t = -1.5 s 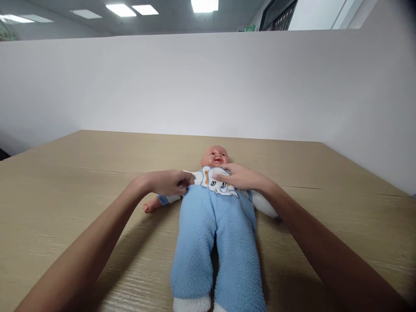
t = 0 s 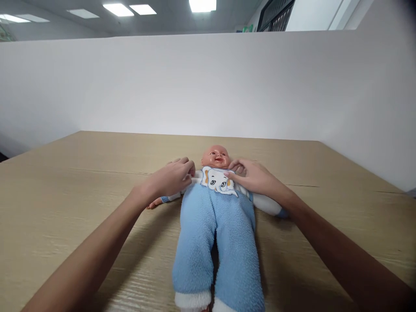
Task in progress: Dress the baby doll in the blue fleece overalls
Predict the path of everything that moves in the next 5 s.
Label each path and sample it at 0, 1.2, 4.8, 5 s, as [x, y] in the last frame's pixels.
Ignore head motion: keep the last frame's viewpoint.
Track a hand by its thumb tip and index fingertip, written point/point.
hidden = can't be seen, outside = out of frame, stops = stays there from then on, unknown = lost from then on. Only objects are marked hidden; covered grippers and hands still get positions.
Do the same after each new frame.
left hand: [191, 177]/[192, 177] [256, 192]/[258, 174] [228, 171]/[230, 169] [229, 173]/[230, 170]
right hand: [226, 174]/[230, 171] [261, 182]/[264, 173] unknown

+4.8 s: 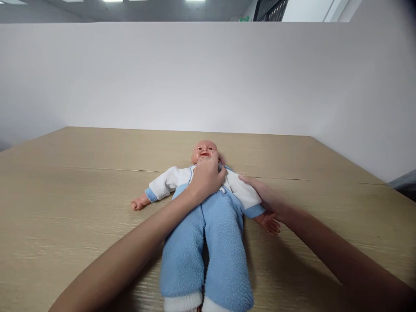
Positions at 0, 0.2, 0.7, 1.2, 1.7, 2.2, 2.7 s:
left hand: [221, 166]/[223, 163] [222, 168]/[223, 165] [223, 167]/[221, 163] [242, 178]/[239, 175] [245, 189]/[234, 190] [240, 183]/[235, 184] [252, 200]/[252, 179]

